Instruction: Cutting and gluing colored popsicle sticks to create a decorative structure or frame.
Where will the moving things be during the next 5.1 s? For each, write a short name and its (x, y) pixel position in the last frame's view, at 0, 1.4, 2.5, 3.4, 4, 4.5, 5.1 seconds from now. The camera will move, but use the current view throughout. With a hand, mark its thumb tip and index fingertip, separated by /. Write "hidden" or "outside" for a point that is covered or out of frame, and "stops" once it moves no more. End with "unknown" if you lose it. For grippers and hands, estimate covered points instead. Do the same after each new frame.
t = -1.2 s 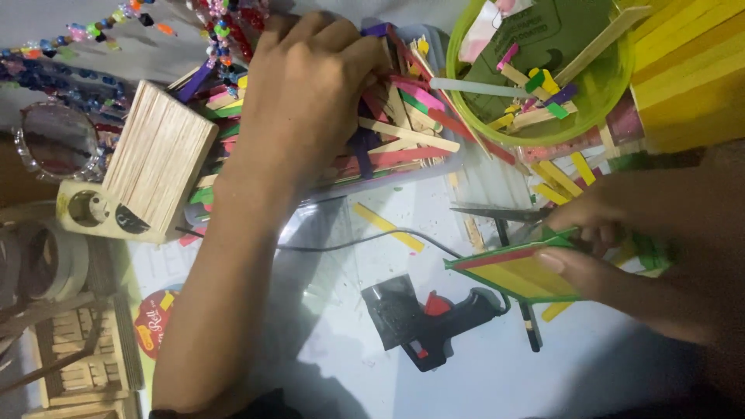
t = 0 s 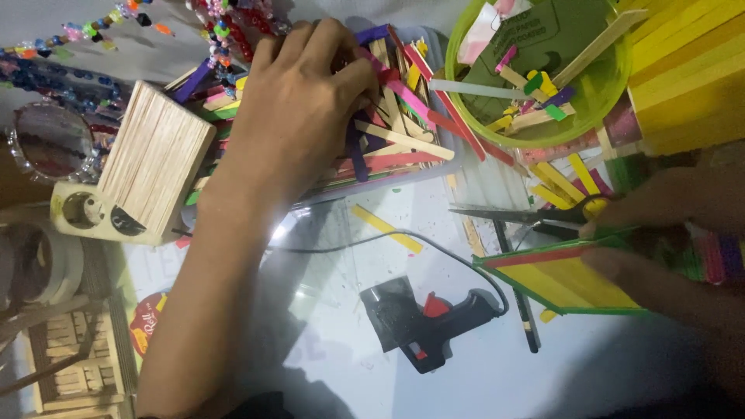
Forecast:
yellow popsicle-stick panel with green and red border: (559, 279) (518, 248) (518, 252) (520, 240) (520, 229) (527, 201) (527, 201)
pinkish-red popsicle stick: hidden hidden hidden hidden (341, 228) (486, 226) (345, 153)
dark red popsicle stick: hidden (310, 21) (308, 110) stops
left hand: (361, 81)/(364, 80) (243, 50)/(277, 71) (234, 141)/(232, 136) (207, 107)/(230, 124) (243, 235)/(280, 219) (439, 254)/(441, 243) (347, 197)/(348, 142)
right hand: (596, 263)/(590, 244) (520, 226)/(512, 206) (529, 233)/(500, 209) (531, 217)/(506, 190) (491, 254)/(488, 200) (492, 236)/(491, 211) (556, 253)/(548, 216)

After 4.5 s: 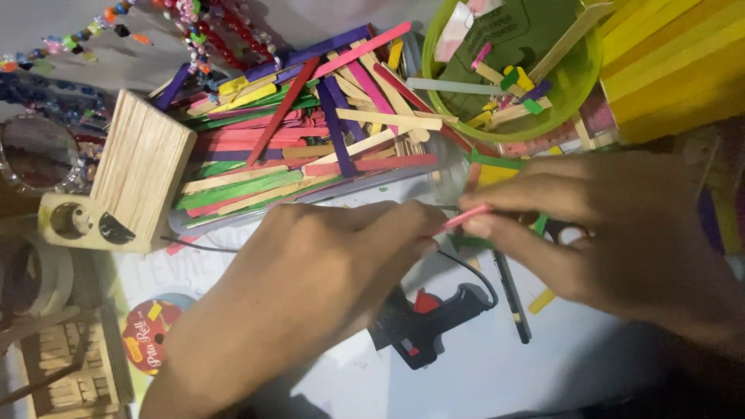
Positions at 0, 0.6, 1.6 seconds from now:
yellow popsicle-stick panel with green and red border: (498, 180) (498, 180) (484, 213)
pinkish-red popsicle stick: (459, 219) (319, 152) (352, 179)
left hand: (413, 247)/(415, 236) (322, 195)/(321, 142) (342, 195)/(317, 195)
right hand: (467, 229)/(465, 204) (537, 245)/(529, 209) (518, 238)/(531, 151)

